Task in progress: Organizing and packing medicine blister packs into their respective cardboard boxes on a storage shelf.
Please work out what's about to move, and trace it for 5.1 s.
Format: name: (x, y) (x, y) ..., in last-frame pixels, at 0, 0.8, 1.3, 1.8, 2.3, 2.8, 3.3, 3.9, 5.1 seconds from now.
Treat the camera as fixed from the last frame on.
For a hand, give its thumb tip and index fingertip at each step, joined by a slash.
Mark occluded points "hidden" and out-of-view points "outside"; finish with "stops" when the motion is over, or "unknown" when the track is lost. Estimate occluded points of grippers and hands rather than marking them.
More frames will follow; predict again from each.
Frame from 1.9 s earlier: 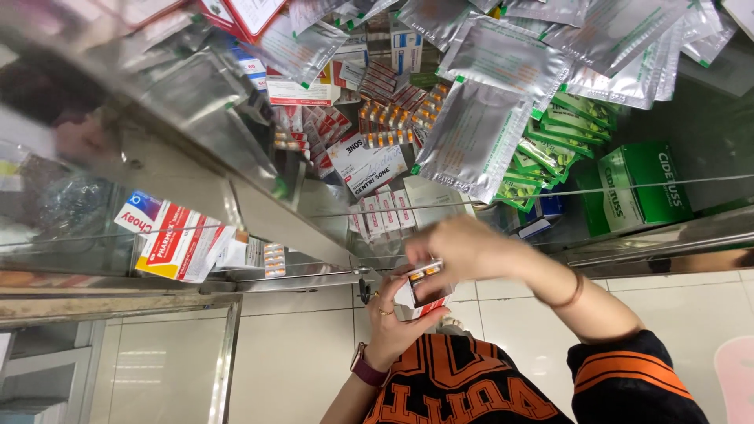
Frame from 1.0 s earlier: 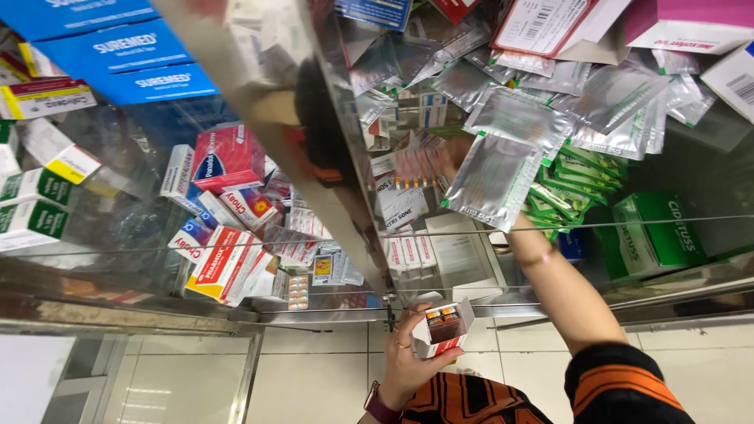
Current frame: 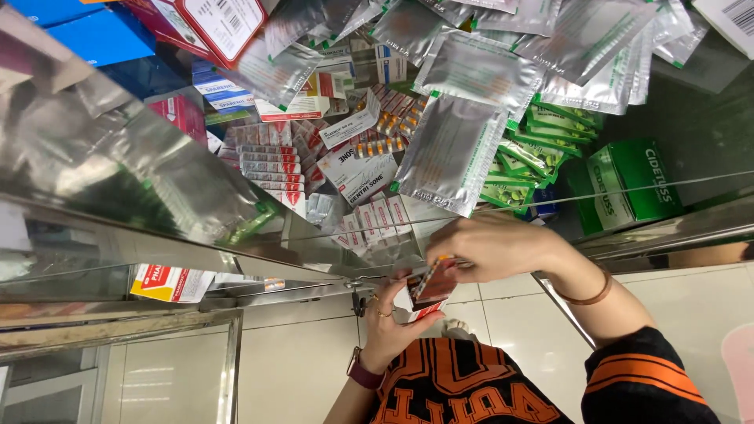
orange capsule blister pack: (382, 147) (382, 147) (379, 141) (382, 167) (377, 169) (371, 178) (383, 196) (426, 272) hidden
right hand: (454, 276)/(437, 267) (408, 204)/(405, 181) (393, 161)/(387, 124) (375, 190)/(384, 140) (378, 184)/(401, 152) (375, 199)/(384, 150) (384, 210)/(385, 185) (426, 284)/(412, 248) (417, 166)/(409, 139)

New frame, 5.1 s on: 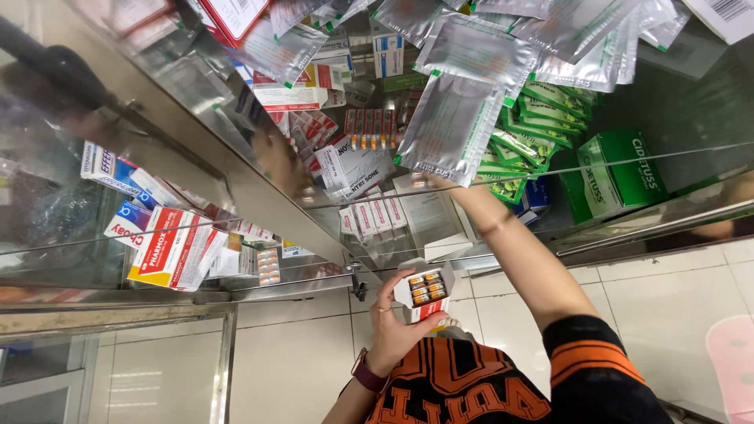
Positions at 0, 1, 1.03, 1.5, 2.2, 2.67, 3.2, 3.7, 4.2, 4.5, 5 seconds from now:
red and white Pharmox box: (425, 296) (421, 298) (421, 298) (421, 295) (427, 303) (433, 307) (440, 304) (440, 307) (436, 308) (442, 309) (426, 301)
orange capsule blister pack: (371, 127) (374, 144) (374, 144) (372, 173) (433, 276) (435, 281) (445, 273) (445, 278) (447, 279) (452, 280) (430, 290)
left hand: (444, 316)/(404, 273) (441, 318)/(403, 275) (441, 318)/(403, 275) (439, 315)/(402, 273) (446, 315)/(407, 272) (451, 320)/(413, 277) (457, 324)/(415, 276) (457, 327)/(416, 281) (458, 325)/(413, 276) (462, 329)/(421, 280) (457, 315)/(408, 267)
right hand: (413, 163)/(405, 137) (376, 163)/(382, 123) (377, 165)/(385, 125) (380, 174)/(372, 160) (427, 286)/(408, 260) (428, 289)/(410, 263) (438, 278)/(422, 251) (439, 282)/(422, 256) (442, 287)/(430, 258) (447, 285)/(433, 257) (434, 299)/(431, 274)

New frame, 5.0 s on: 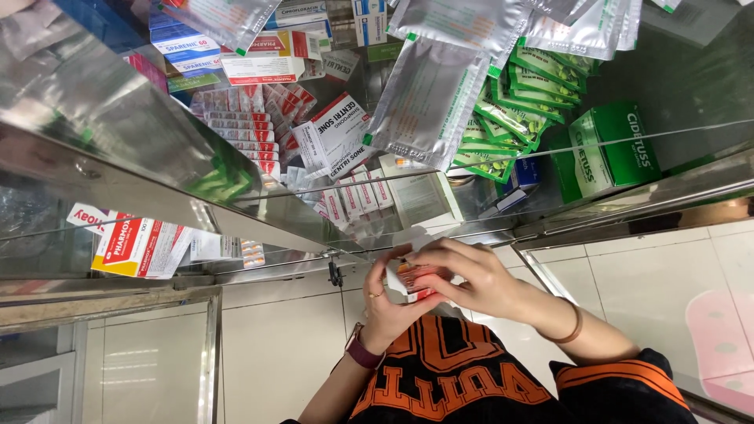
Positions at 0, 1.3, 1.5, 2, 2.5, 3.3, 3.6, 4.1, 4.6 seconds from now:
red and white Pharmox box: (415, 285) (431, 218) (432, 221) (448, 236) (452, 230) (433, 238) (411, 211) (353, 221) (350, 210)
left hand: (446, 298)/(395, 251) (441, 238)/(412, 211) (441, 240)/(413, 211) (466, 236)/(405, 206) (462, 230)/(411, 196) (446, 250)/(400, 214) (432, 300)/(404, 287) (309, 316)/(280, 328) (294, 311)/(272, 316)
right hand: (422, 283)/(418, 258) (479, 212)/(475, 180) (442, 203)/(433, 183) (449, 237)/(442, 214) (441, 244)/(436, 227) (428, 258)/(430, 206) (439, 225)/(449, 179) (389, 239)/(391, 191) (401, 111)/(438, 69)

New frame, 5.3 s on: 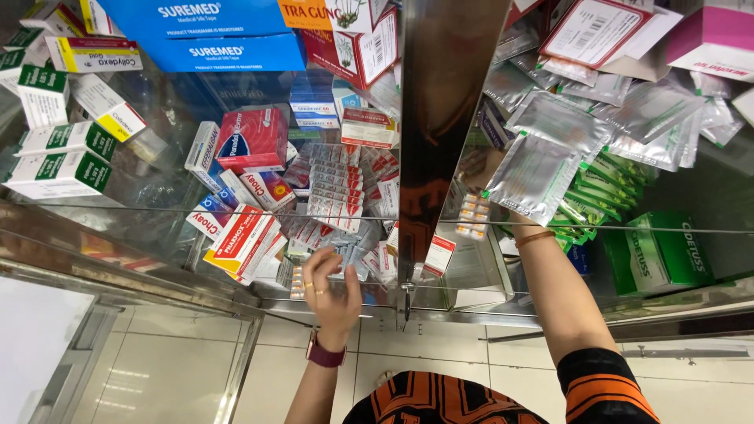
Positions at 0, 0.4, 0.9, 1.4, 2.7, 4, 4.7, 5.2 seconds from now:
red and white Pharmox box: (370, 127) (370, 127) (345, 155) (310, 193) (433, 343) (446, 338) (450, 321) (457, 323)
orange capsule blister pack: hidden hidden (491, 223) (505, 238) (488, 264) (488, 245) stops
folded white paper leaflet: hidden hidden hidden hidden hidden (434, 150) (496, 283) (471, 302)
left hand: (349, 263)/(338, 255) (366, 164)/(357, 146) (358, 128)/(353, 110) (330, 203)/(280, 189) (428, 362)/(419, 308) (440, 338)/(423, 294) (453, 345)/(448, 301) (457, 344)/(445, 288)
right hand: (471, 161)/(479, 154) (502, 156)/(480, 160) (507, 195)/(492, 194) (510, 245)/(518, 236) (486, 265)/(482, 243) (451, 156)/(448, 147) (522, 277)/(513, 271) (489, 317)/(478, 306)

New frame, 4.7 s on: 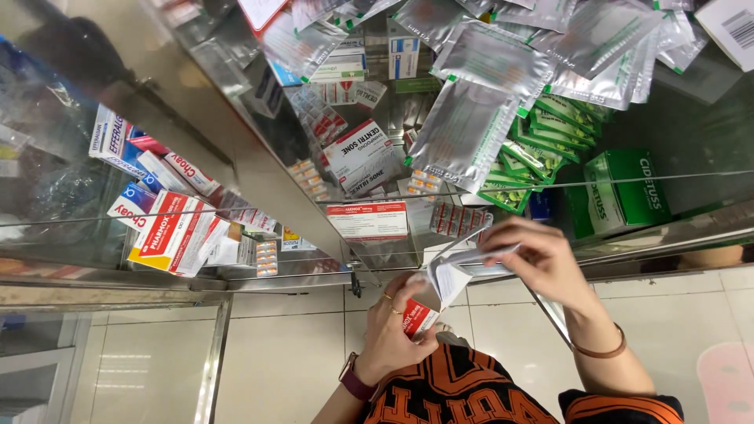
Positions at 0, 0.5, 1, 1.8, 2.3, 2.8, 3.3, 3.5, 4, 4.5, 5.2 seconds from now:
red and white Pharmox box: (424, 309) (430, 310) (425, 299) (421, 304) (433, 308) (428, 304) (419, 298) (420, 291) (415, 292) (413, 295) (422, 302)
orange capsule blister pack: (459, 221) (459, 221) (459, 221) (438, 282) (442, 283) (436, 283) (424, 279) hidden hidden hidden hidden
orange capsule blister pack: (424, 181) (424, 181) (424, 181) (424, 181) (424, 181) (424, 181) (424, 181) (424, 181) (441, 210) (477, 245) (461, 268)
folded white paper leaflet: (471, 261) (445, 285) hidden hidden hidden hidden hidden hidden hidden hidden hidden
left hand: (432, 328)/(422, 284) (436, 326)/(418, 272) (433, 323)/(406, 266) (427, 314)/(409, 266) (432, 320)/(424, 272) (437, 317)/(414, 264) (435, 310)/(402, 263) (432, 307)/(395, 261) (427, 312)/(392, 266) (423, 313)/(391, 268) (431, 314)/(409, 271)
right hand: (499, 252)/(489, 247) (466, 299)/(453, 289) (464, 256)/(471, 207) (462, 288)/(453, 273) (446, 282)/(434, 264) (436, 264)/(430, 245) (428, 289)/(421, 252) (448, 234)/(441, 220) (444, 245)/(444, 201) (486, 263)/(473, 240) (463, 280)/(474, 258)

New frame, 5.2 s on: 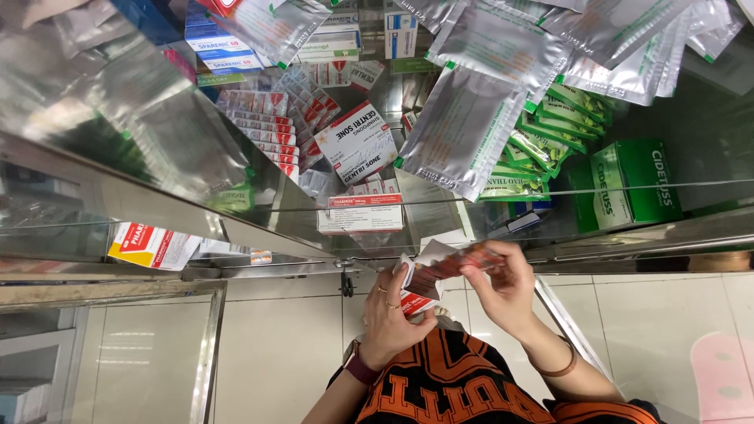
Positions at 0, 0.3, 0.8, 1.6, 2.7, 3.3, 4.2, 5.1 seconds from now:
red and white Pharmox box: (417, 292) (415, 290) (420, 288) (428, 292) (429, 301) (426, 297) (390, 201) (358, 200)
orange capsule blister pack: (454, 263) (444, 267) (436, 277) hidden hidden hidden hidden hidden
left hand: (426, 304)/(403, 261) (426, 302)/(398, 259) (431, 299)/(401, 266) (449, 307)/(415, 269) (452, 316)/(408, 271) (450, 311)/(404, 264) (395, 318)/(364, 307) (397, 306)/(386, 293)
right hand: (459, 271)/(470, 247) (451, 268)/(461, 249) (438, 281)/(438, 252) (449, 302)/(452, 271) (447, 305)/(439, 283) (440, 302)/(433, 289) (412, 232)/(419, 183) (374, 243)/(384, 204)

